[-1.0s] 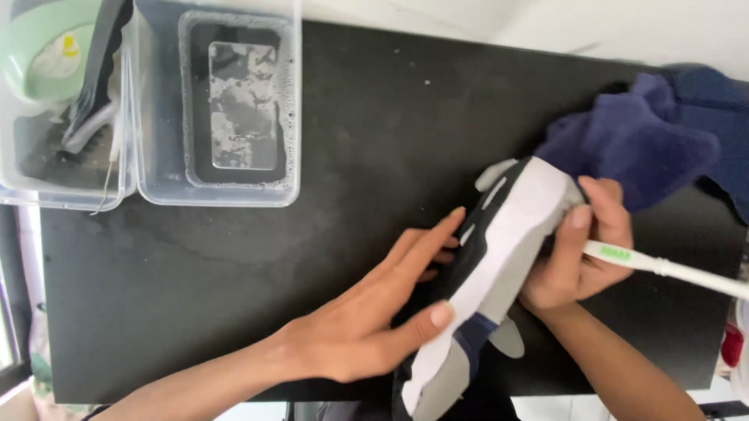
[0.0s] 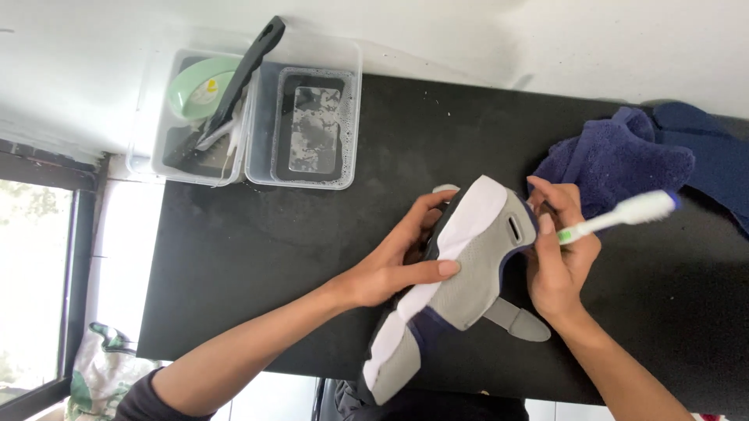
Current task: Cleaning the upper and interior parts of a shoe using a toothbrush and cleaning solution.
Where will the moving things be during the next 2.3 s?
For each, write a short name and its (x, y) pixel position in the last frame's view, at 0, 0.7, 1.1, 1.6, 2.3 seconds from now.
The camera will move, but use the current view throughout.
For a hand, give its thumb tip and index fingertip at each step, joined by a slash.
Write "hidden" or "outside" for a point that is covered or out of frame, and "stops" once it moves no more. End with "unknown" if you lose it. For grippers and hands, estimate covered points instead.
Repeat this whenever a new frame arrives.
grey, navy and white shoe: (454, 281) (443, 252) (436, 249) (439, 251) (416, 261)
green and white toothbrush: (603, 222) (343, 153) (220, 120) (226, 99) (226, 99)
thin white tool with bent tip: (233, 146) (233, 146) (233, 146) (189, 162) (296, 70)
left hand: (455, 271)/(457, 197) (441, 190)/(470, 205) (427, 187)/(464, 182) (430, 187)/(466, 175) (416, 182)/(452, 202)

